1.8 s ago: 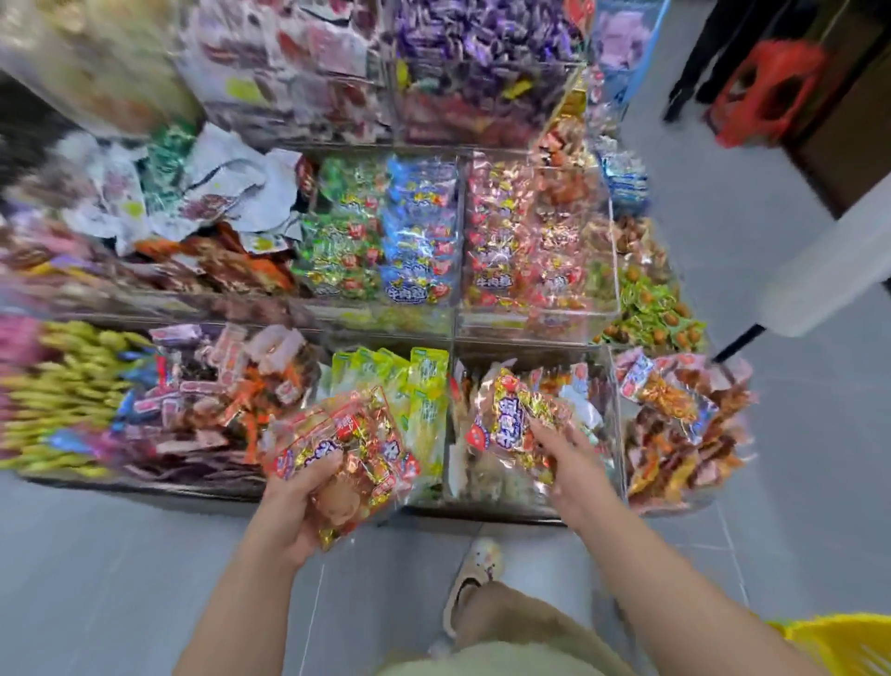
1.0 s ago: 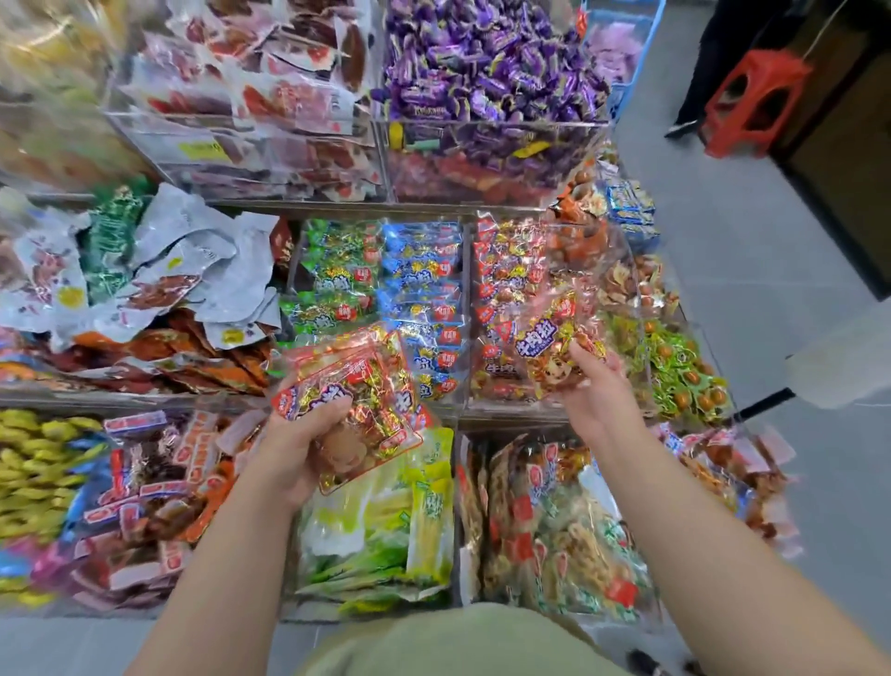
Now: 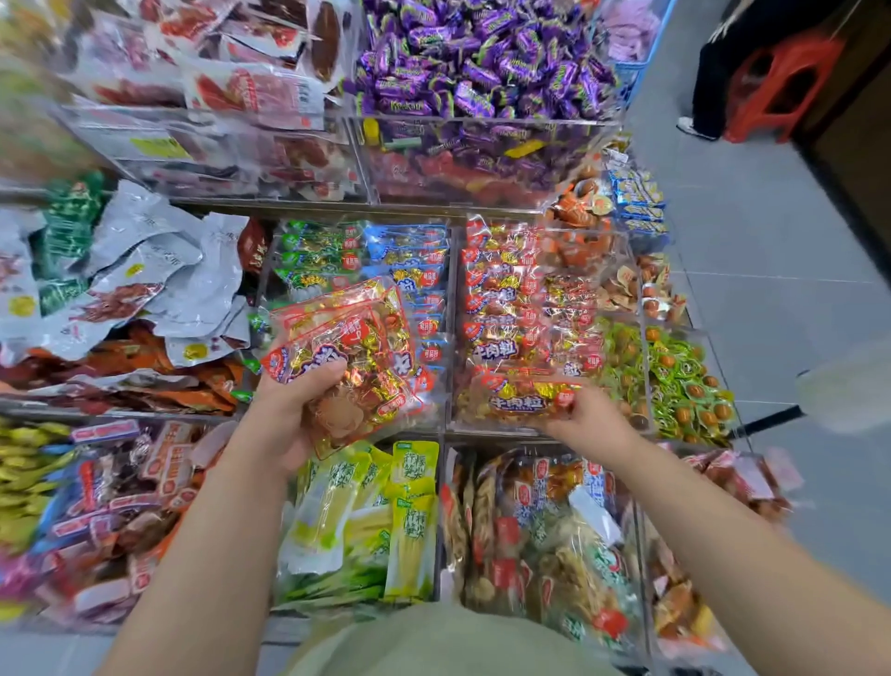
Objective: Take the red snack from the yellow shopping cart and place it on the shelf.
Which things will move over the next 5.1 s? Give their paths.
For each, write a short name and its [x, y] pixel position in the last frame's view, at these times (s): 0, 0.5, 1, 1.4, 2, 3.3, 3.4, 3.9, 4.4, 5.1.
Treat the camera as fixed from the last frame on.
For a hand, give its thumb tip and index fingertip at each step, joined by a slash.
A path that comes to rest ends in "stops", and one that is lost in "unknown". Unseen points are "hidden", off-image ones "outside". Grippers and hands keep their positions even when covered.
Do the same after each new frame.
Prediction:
red snack packet: [518, 399] [508, 404] [505, 410] [511, 407] [497, 402] [495, 406] [494, 403] [512, 405] [509, 407] [485, 405]
red snack packet: [341, 376] [357, 379] [360, 374] [360, 371] [368, 368] [372, 369] [371, 372] [380, 364] [374, 355] [378, 361]
left hand: [344, 369]/[326, 327] [361, 372]/[340, 332] [360, 366]/[347, 326] [372, 366]/[346, 327] [369, 361]/[357, 327] [374, 359]/[358, 321] [373, 361]/[357, 323] [384, 358]/[366, 321] stops
right hand: [527, 423]/[530, 400] [517, 417]/[541, 381] [530, 415]/[508, 385] [521, 420]/[507, 387] [516, 397]/[509, 393] [502, 422]/[498, 396] [510, 396]/[507, 383] [579, 410]/[561, 384] [541, 412]/[531, 386] [490, 409]/[497, 399]

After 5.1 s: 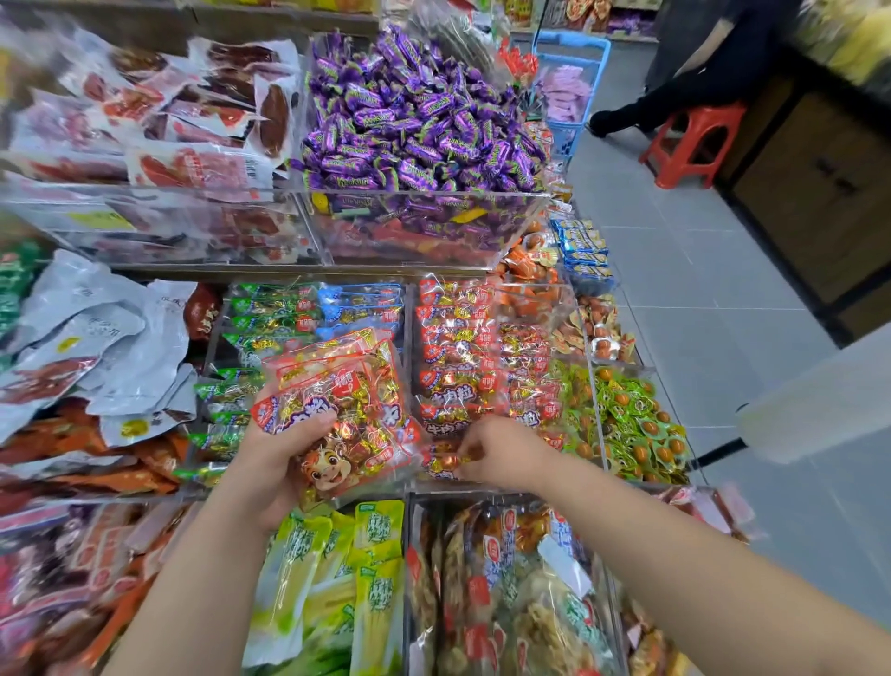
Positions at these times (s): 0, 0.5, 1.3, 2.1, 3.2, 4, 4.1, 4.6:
red snack packet: [445, 463] [445, 458] [464, 472] stops
red snack packet: [331, 429] [320, 434] [332, 427] [399, 425] [537, 310] [527, 306] [531, 297] [531, 297]
red snack packet: hidden hidden hidden hidden [447, 361] [433, 349] [444, 348] [491, 374]
red snack packet: hidden hidden hidden hidden [407, 336] [395, 327] [401, 324] [424, 331]
left hand: [333, 422]/[323, 380] [322, 430]/[308, 381] [330, 422]/[317, 376] [337, 388]/[359, 374] [442, 348]/[416, 334] [429, 323]/[400, 318] [416, 306]/[394, 315] [456, 351]/[416, 333]
right hand: [451, 467]/[458, 455] [457, 464]/[453, 421] [454, 420]/[487, 378] [402, 435]/[439, 411] [535, 310]/[563, 291] [510, 324]/[516, 332] [491, 335]/[488, 348] [493, 373]/[486, 378]

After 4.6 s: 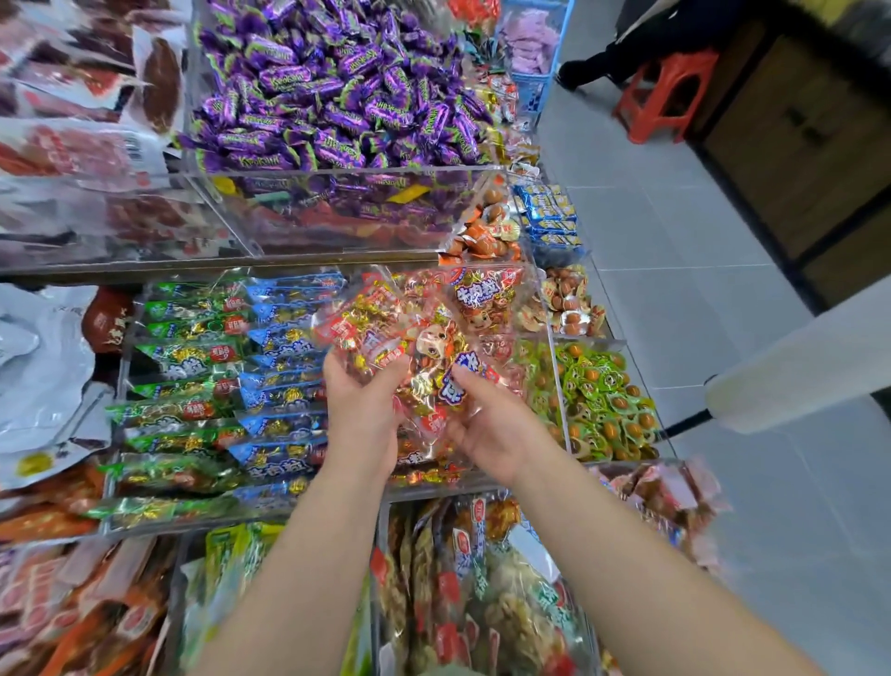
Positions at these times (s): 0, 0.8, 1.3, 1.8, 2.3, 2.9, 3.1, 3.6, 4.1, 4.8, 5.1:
red snack packet: [443, 374] [478, 311] [481, 332] [483, 318] [485, 304] [485, 304] [485, 304] [485, 304] [485, 304] hidden hidden
red snack packet: [368, 329] [373, 340] [401, 349] [434, 392] [481, 332] [476, 332] [477, 331] [479, 334] [479, 334] hidden hidden
left hand: [402, 352]/[358, 332] [359, 332]/[337, 333] [369, 339]/[377, 330] [437, 393]/[427, 364] [473, 388]/[440, 303] [470, 392]/[424, 316] [470, 406]/[425, 318] [472, 406]/[425, 316] [456, 372]/[450, 340] outside outside
right hand: [444, 375]/[439, 378] [495, 308]/[469, 275] [491, 321]/[487, 291] [440, 403]/[428, 313] [494, 340]/[522, 275] [481, 379]/[487, 308] [492, 353]/[491, 308] [476, 356]/[469, 268] [493, 350]/[486, 328] outside outside

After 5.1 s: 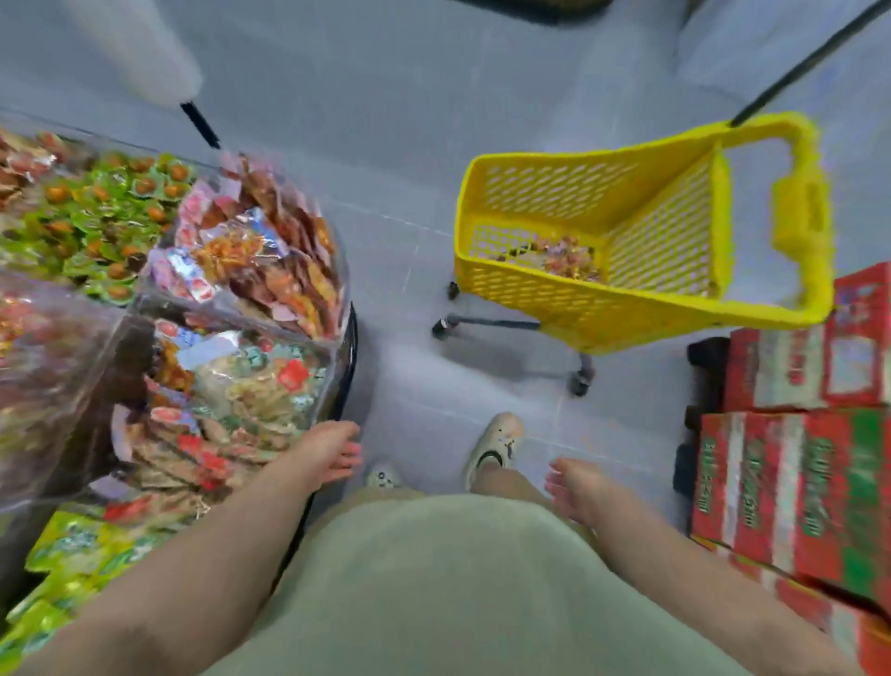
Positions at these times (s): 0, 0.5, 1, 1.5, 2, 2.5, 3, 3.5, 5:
red snack packet: hidden hidden [557, 299] [557, 299] [551, 307] [554, 238] [519, 256] [505, 257] [489, 239]
red snack packet: hidden [587, 285] [587, 285] [587, 285] [587, 285] [587, 285] [586, 280] [575, 269] [512, 255]
red snack packet: hidden hidden hidden hidden hidden hidden [580, 287] [580, 287] [561, 302]
left hand: [357, 434]/[359, 439] [464, 324]/[463, 329] [468, 215]/[468, 220] [470, 217]/[462, 225] [460, 217]/[463, 225] [544, 204]/[528, 212] [522, 245]/[511, 247] [503, 241]/[498, 239] [510, 234]/[492, 237]
right hand: [548, 468]/[547, 472] [633, 340]/[633, 341] [615, 233]/[617, 229] [568, 261]/[564, 267] [555, 291]/[574, 306] [563, 226]/[559, 236] [569, 279]/[604, 288] [564, 270]/[587, 272] [563, 277]/[582, 311]

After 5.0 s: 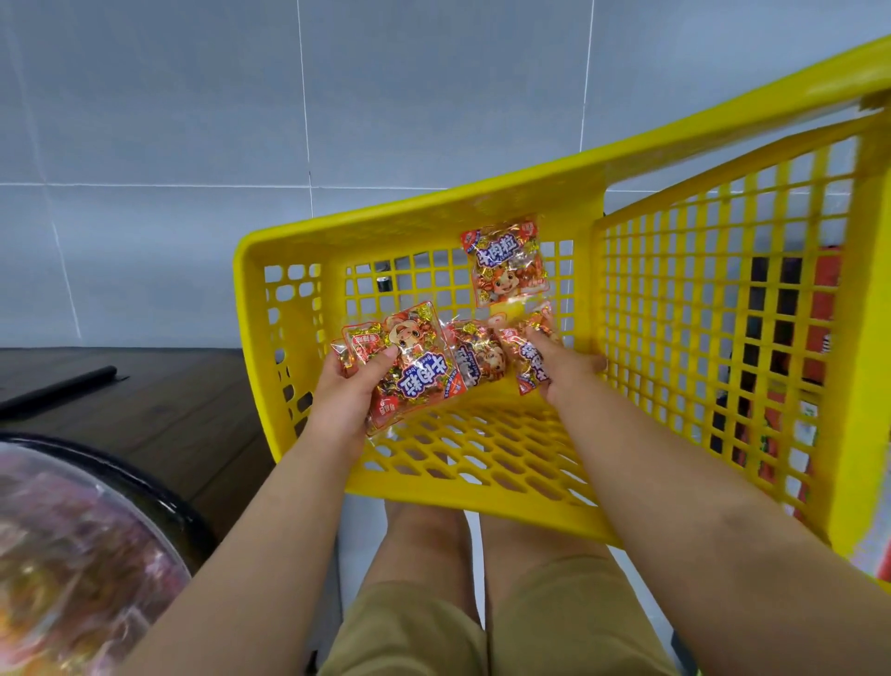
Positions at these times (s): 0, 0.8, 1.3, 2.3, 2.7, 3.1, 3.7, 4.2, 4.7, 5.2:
red snack packet: [362, 355] hidden hidden hidden hidden hidden hidden hidden outside outside
red snack packet: [415, 362] outside outside outside hidden hidden hidden hidden hidden outside
red snack packet: [529, 348] [447, 498] outside outside outside outside outside outside stops
left hand: [394, 347]/[371, 331] [198, 654]/[180, 617] outside outside outside outside outside unknown
right hand: [524, 324]/[567, 350] [444, 503]/[442, 421] outside outside outside outside outside outside unknown

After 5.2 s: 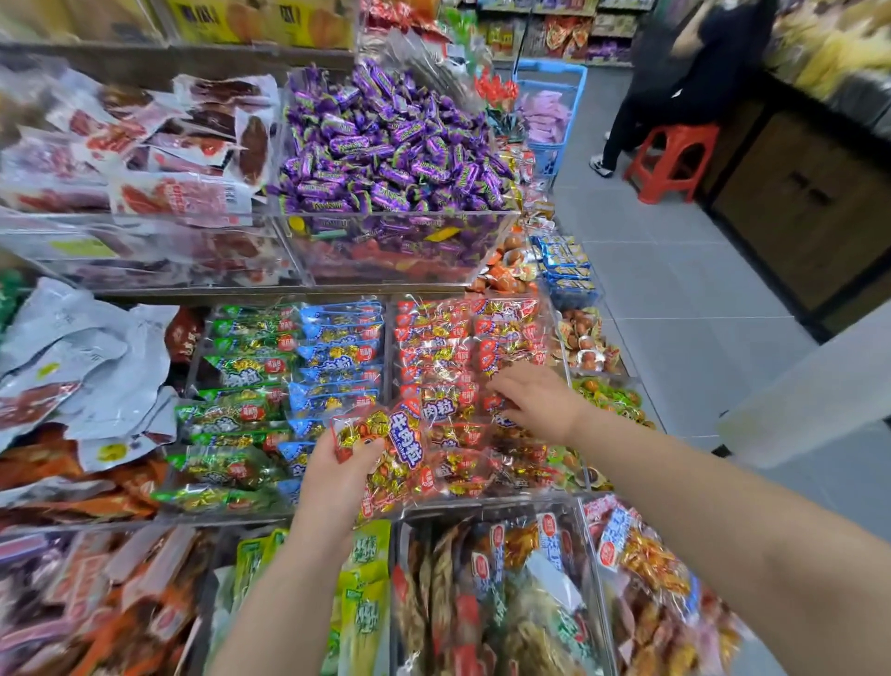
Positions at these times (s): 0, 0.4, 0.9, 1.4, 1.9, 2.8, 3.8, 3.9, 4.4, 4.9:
red snack packet: [384, 452] [418, 440] [453, 414] [535, 424] [507, 400] [510, 408] hidden hidden hidden hidden
left hand: [384, 434]/[367, 414] [402, 417]/[391, 408] [437, 424]/[428, 411] [508, 445]/[485, 411] [503, 468]/[460, 371] [495, 462]/[461, 372] outside outside outside outside
right hand: [501, 410]/[489, 377] [512, 404]/[503, 354] [523, 407]/[506, 416] [548, 418]/[551, 391] [530, 401]/[516, 374] [489, 439]/[484, 370] outside outside outside outside

